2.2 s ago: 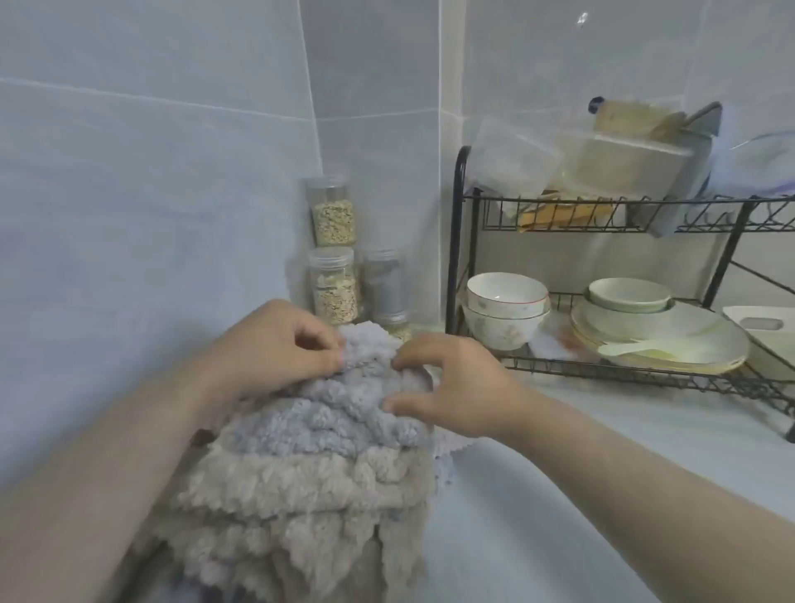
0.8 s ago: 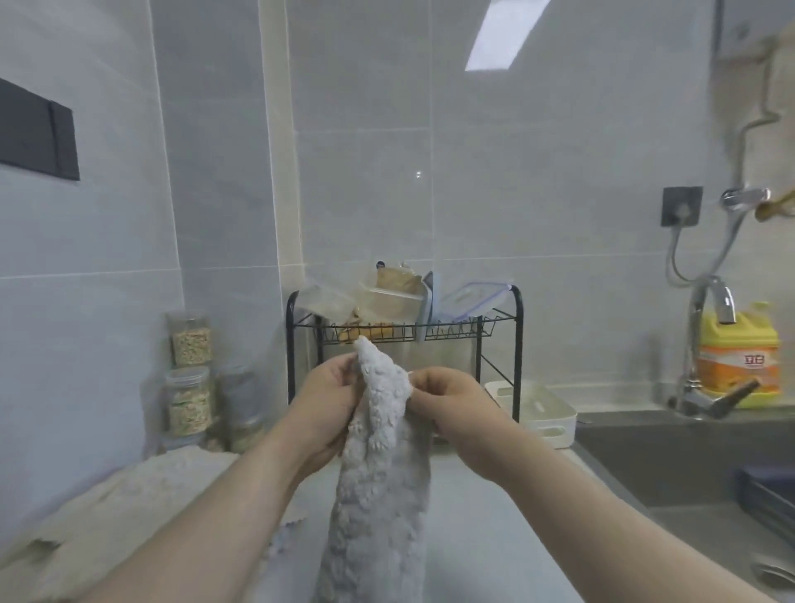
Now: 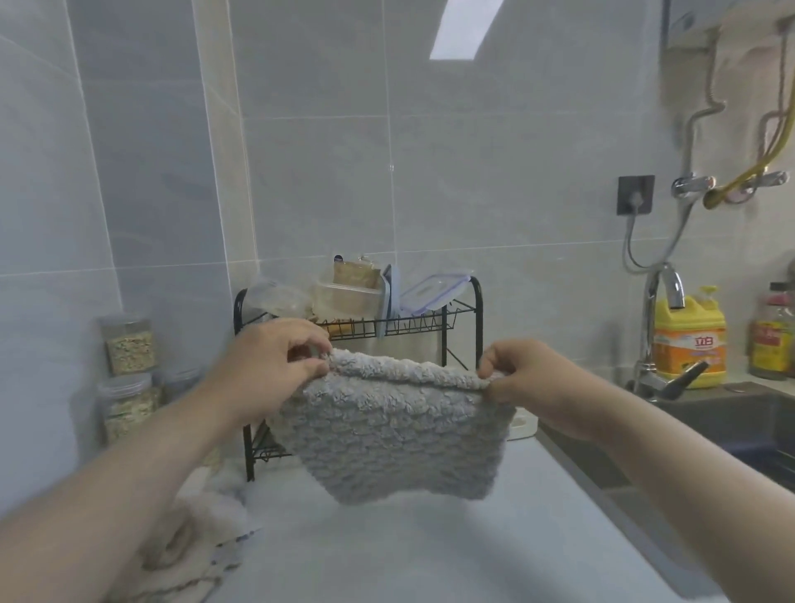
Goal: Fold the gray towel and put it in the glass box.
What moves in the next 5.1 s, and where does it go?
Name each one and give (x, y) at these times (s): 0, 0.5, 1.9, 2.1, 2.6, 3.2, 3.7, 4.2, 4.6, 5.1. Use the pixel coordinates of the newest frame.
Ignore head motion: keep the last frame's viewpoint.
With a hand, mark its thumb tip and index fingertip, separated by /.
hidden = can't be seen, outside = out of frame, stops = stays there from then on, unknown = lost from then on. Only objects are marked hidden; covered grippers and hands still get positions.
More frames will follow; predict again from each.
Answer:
gray towel: (397, 426) (420, 566) (407, 563) (409, 568) outside outside outside (439, 598) (433, 588) outside
left hand: (327, 364)/(337, 349) (377, 478)/(380, 457) (328, 458)/(332, 466) (322, 468)/(331, 476) (303, 555)/(315, 570) outside outside/(359, 542) outside/(427, 553) outside/(431, 564) (360, 549)/(358, 541)
right hand: (494, 397)/(482, 386) (473, 506)/(461, 482) (485, 452)/(476, 454) (497, 462)/(488, 466) (539, 554)/(534, 561) outside (450, 602)/(453, 534) (507, 557)/(522, 559) (492, 528)/(492, 482) (385, 516)/(374, 497)

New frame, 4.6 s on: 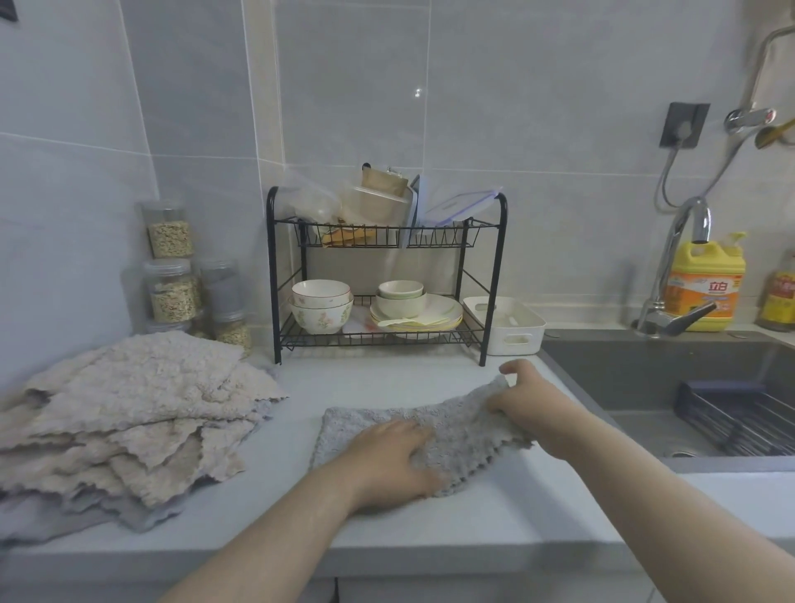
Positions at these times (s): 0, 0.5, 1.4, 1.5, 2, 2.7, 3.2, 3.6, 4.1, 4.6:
gray towel: (437, 441) (382, 441) (357, 445) (354, 444) (371, 450) (364, 424) (377, 367) (402, 284) (389, 160) (450, 159)
left hand: (445, 464)/(437, 427) (380, 404)/(378, 400) (317, 421)/(328, 425) (311, 425)/(317, 424) (368, 455)/(356, 402) (351, 401)/(329, 393) (367, 339)/(353, 330) (372, 224)/(399, 258) (361, 147)/(382, 158) (422, 124)/(429, 153)
right hand: (493, 402)/(496, 370) (403, 378)/(394, 365) (384, 418)/(379, 401) (381, 423)/(376, 412) (398, 441)/(393, 408) (390, 398)/(396, 383) (388, 333)/(404, 333) (399, 264)/(398, 240) (452, 102)/(411, 170) (486, 152)/(482, 183)

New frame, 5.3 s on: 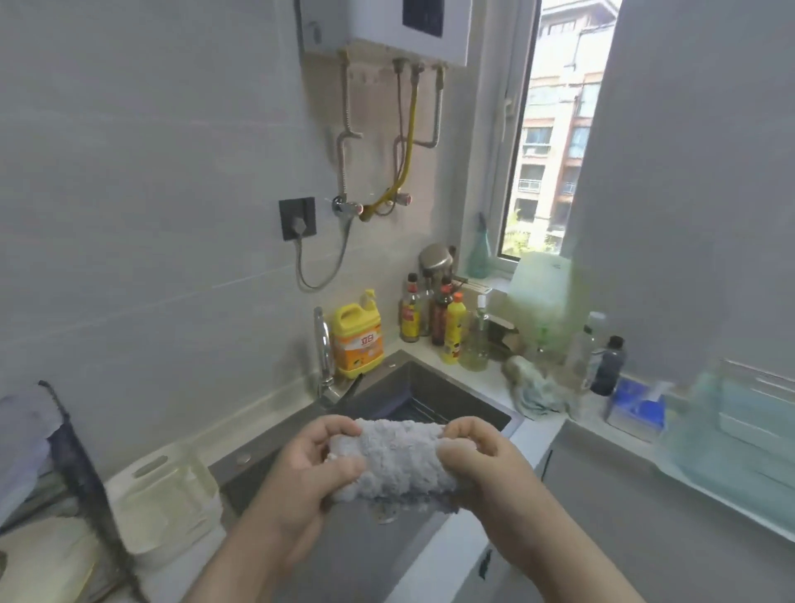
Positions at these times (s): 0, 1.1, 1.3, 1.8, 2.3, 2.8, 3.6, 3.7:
gray towel: (397, 463) outside outside outside (746, 407) (731, 403) (727, 410) (729, 411)
left hand: (362, 477)/(360, 439) (760, 367)/(755, 346) (784, 377)/(781, 351) outside (738, 375)/(743, 371) (735, 367)/(742, 363) (729, 357)/(740, 364) (728, 355)/(739, 358)
right hand: (434, 462)/(440, 454) outside outside outside (738, 412)/(755, 411) (738, 380)/(715, 392) (750, 385)/(721, 396) (750, 384)/(721, 400)

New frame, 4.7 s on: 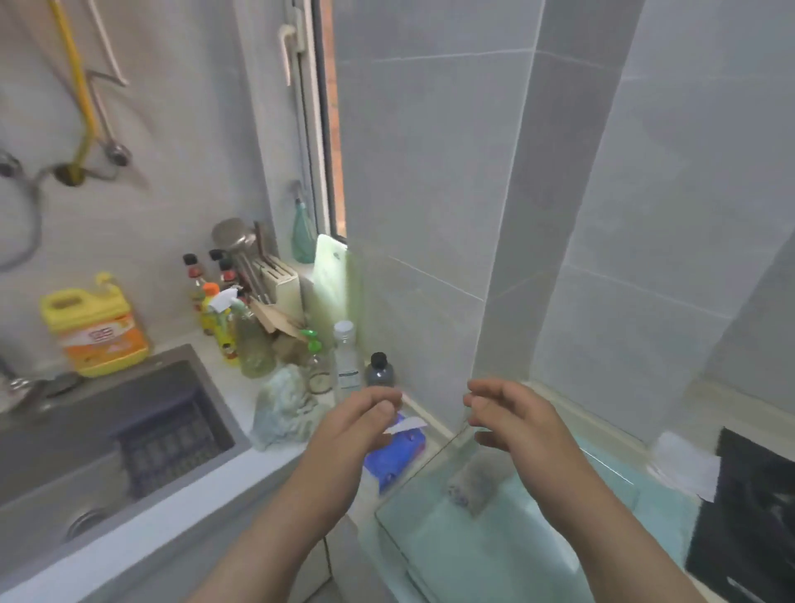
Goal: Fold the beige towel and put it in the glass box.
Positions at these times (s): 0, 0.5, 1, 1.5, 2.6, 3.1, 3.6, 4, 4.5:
right hand: (469, 400)/(463, 385) outside unknown

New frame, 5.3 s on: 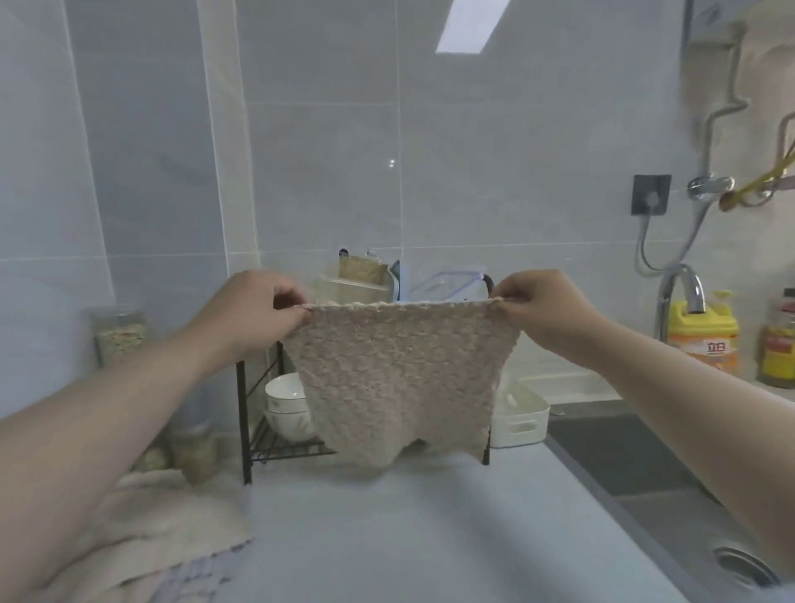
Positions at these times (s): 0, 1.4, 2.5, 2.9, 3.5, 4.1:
beige towel: (397, 377) (414, 581) outside outside outside outside
left hand: (311, 312)/(310, 316) (326, 492)/(323, 497) outside outside outside/(364, 569) outside/(425, 560)
right hand: (490, 306)/(490, 309) (482, 478)/(470, 470) outside outside outside/(474, 558) (524, 574)/(526, 563)

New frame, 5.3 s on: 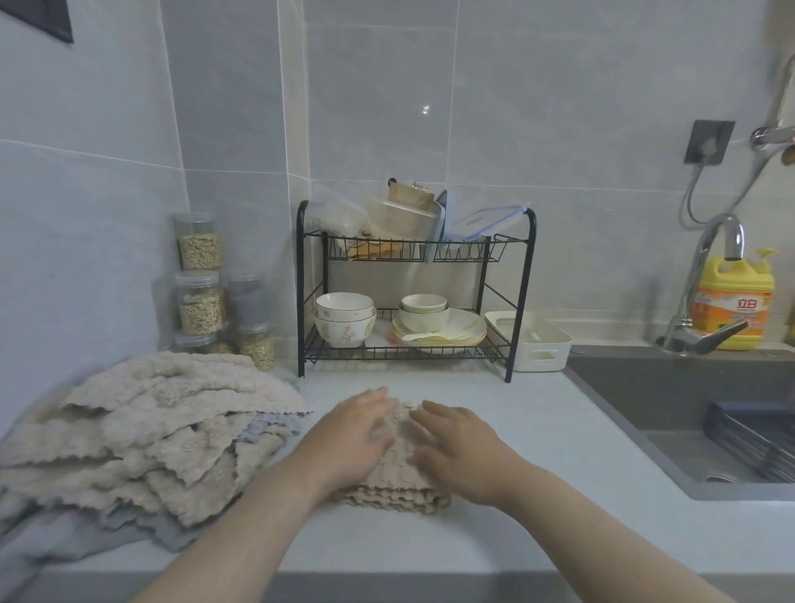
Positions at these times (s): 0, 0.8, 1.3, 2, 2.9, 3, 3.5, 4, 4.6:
beige towel: (397, 463) (411, 477) (411, 408) (423, 412) (425, 417) (421, 416) (415, 391) (409, 303) (445, 123)
left hand: (394, 424)/(395, 383) (399, 424)/(371, 394) (391, 404)/(398, 386) (384, 416)/(399, 384) (383, 436)/(390, 402) (386, 436)/(394, 414) (376, 383)/(378, 368) (387, 292)/(389, 286) (431, 120)/(425, 126)
right hand: (416, 448)/(408, 420) (439, 446)/(420, 433) (439, 413)/(435, 425) (462, 421)/(446, 391) (456, 420)/(457, 391) (453, 415)/(449, 397) (449, 405)/(460, 378) (430, 316)/(434, 302) (457, 104)/(464, 70)

